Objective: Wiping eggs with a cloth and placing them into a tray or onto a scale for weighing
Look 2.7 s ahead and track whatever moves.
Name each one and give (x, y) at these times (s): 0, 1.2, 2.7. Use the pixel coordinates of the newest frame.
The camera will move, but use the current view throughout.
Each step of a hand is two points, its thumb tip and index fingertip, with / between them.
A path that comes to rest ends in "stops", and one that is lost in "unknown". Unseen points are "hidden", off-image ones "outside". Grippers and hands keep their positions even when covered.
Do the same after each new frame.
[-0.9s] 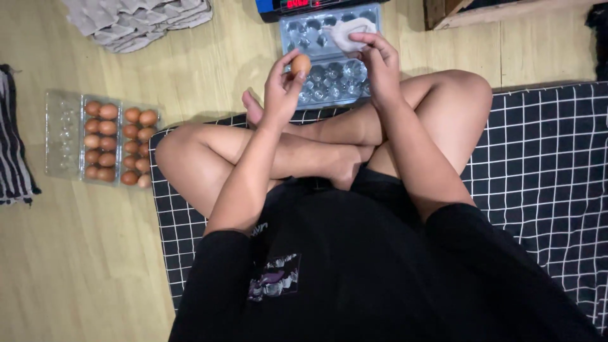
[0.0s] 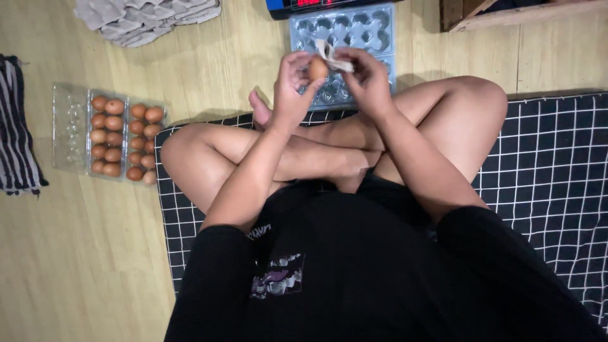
brown egg: (318, 69) (324, 82) (319, 72)
small white cloth: (333, 57) (325, 67) (337, 62)
right hand: (344, 67)/(340, 54) (334, 77)/(332, 72) (339, 70)/(333, 57)

